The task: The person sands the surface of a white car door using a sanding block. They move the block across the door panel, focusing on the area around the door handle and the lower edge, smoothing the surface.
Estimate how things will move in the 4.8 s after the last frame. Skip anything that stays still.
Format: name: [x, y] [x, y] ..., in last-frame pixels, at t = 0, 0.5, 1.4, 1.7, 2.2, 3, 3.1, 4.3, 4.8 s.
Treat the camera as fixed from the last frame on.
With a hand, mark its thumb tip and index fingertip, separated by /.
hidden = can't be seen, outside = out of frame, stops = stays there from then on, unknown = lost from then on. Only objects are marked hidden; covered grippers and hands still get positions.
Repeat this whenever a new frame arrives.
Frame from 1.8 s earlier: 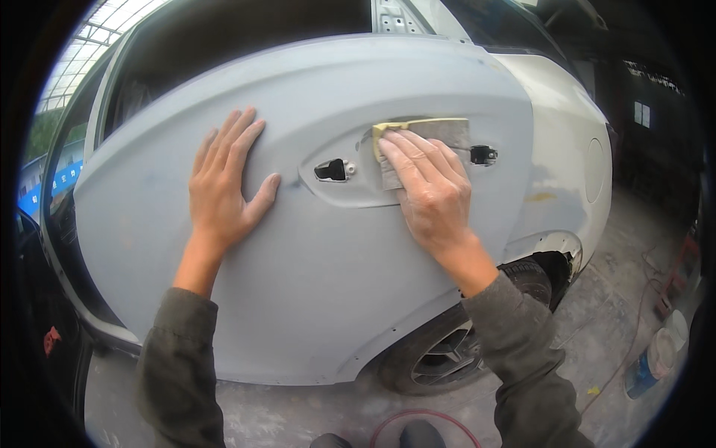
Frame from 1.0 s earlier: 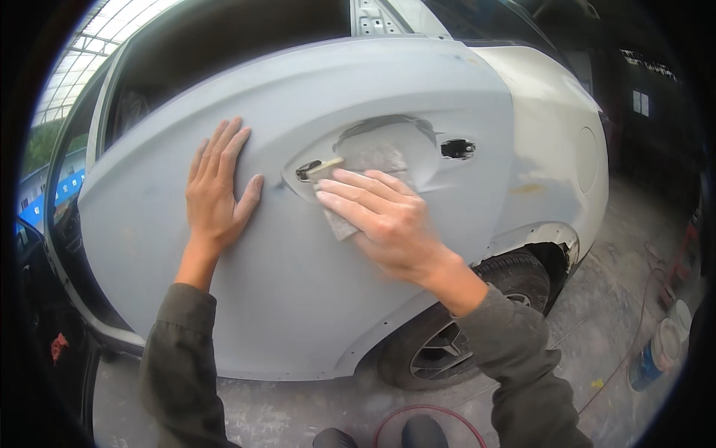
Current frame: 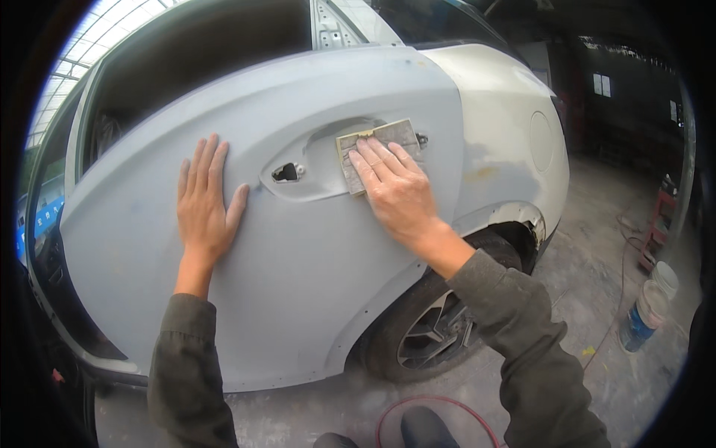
gray and yellow sanding block: [379, 156] [424, 240] [456, 153] [455, 128] [434, 178] [446, 144] [434, 148] [316, 159] [299, 239]
left hand: [236, 185]/[222, 141] [353, 233]/[352, 189] [328, 227]/[350, 194] [349, 218]/[374, 185] [361, 213]/[385, 180] [316, 226]/[342, 196] [317, 227]/[342, 197] [269, 255]/[264, 216] [267, 267]/[265, 236]
right hand: [371, 178]/[356, 148] [433, 259]/[426, 225] [436, 179]/[431, 137] [430, 160]/[426, 119] [413, 197]/[414, 155] [428, 162]/[427, 124] [418, 165]/[414, 126] [312, 181]/[303, 144] [298, 257]/[272, 229]

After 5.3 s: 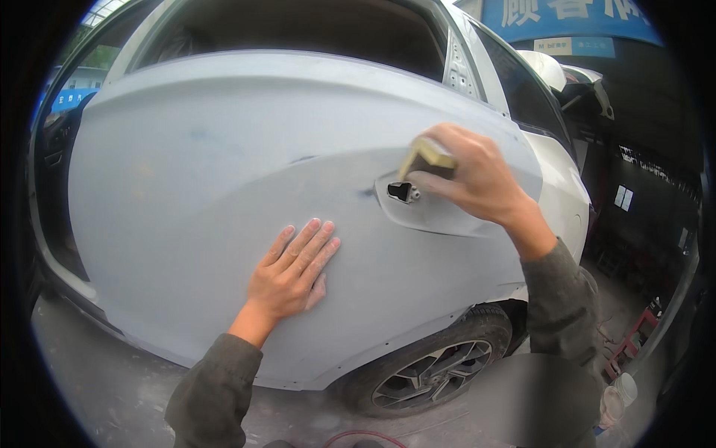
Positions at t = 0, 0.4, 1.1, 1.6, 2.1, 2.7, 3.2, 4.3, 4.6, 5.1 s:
gray and yellow sanding block: [428, 160] [428, 164] [403, 206] [477, 212] [463, 235] [466, 205] [463, 200] [395, 284] [481, 271] [319, 261]
left hand: [310, 272]/[333, 239] [309, 273]/[333, 241] [305, 269]/[332, 236] [309, 275]/[329, 234] [363, 276]/[392, 242] [353, 276]/[380, 240] [326, 261]/[349, 221] [322, 340]/[334, 315] [260, 323]/[259, 294] [226, 299]/[199, 267]
right hand: [423, 167]/[422, 145] [413, 166]/[425, 159] [399, 210]/[410, 204] [463, 215]/[471, 212] [455, 242]/[445, 215] [446, 219]/[444, 183] [443, 221]/[440, 187] [384, 305]/[378, 277] [453, 288]/[450, 260] [322, 291]/[300, 265]

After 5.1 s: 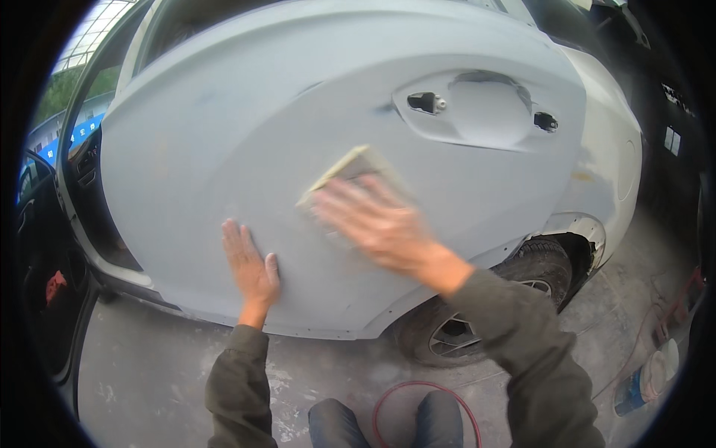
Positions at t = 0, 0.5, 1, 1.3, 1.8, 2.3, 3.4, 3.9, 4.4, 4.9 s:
gray and yellow sanding block: [356, 195] [316, 165] [259, 197] [416, 221] [246, 230] [427, 240] [529, 227] [545, 213] [572, 133] [573, 151]
left hand: [269, 251]/[237, 223] [268, 261]/[233, 237] [328, 311]/[296, 288] [312, 362]/[291, 340] [318, 415]/[312, 398] [291, 428]/[288, 417] [373, 280]/[391, 245] [414, 244]/[437, 207] stops
right hand: [364, 227]/[335, 202] [334, 186]/[289, 164] [264, 233]/[228, 217] [410, 249]/[382, 232] [258, 258]/[229, 243] [418, 266]/[399, 240] [510, 247]/[512, 216] [522, 213]/[552, 189] [553, 140]/[574, 117] [556, 169]/[569, 136]

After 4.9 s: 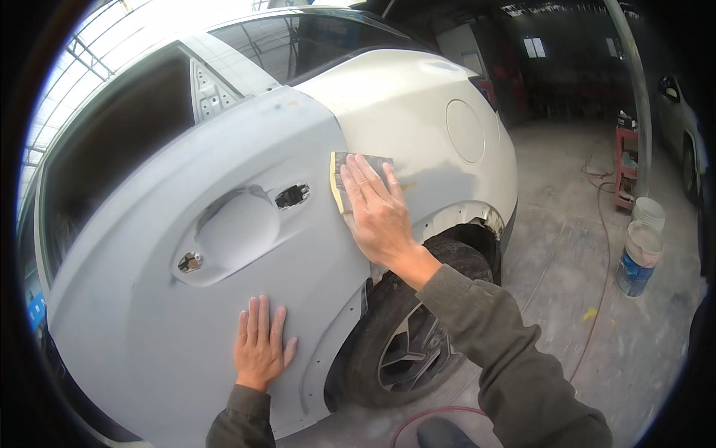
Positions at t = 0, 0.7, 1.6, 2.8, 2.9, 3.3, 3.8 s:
gray and yellow sanding block: [360, 183] [356, 149] [287, 266] [126, 259] [118, 273] [205, 207] [110, 295]
left hand: [288, 339]/[279, 307] [280, 328]/[266, 290] [241, 317]/[227, 282] [289, 394]/[255, 382] [291, 400]/[258, 386] outside outside
right hand: [353, 212]/[346, 173] [345, 180]/[340, 138] [293, 295]/[258, 270] [142, 284]/[112, 272] [131, 298]/[105, 288] [217, 236]/[189, 237] [119, 316]/[103, 310]

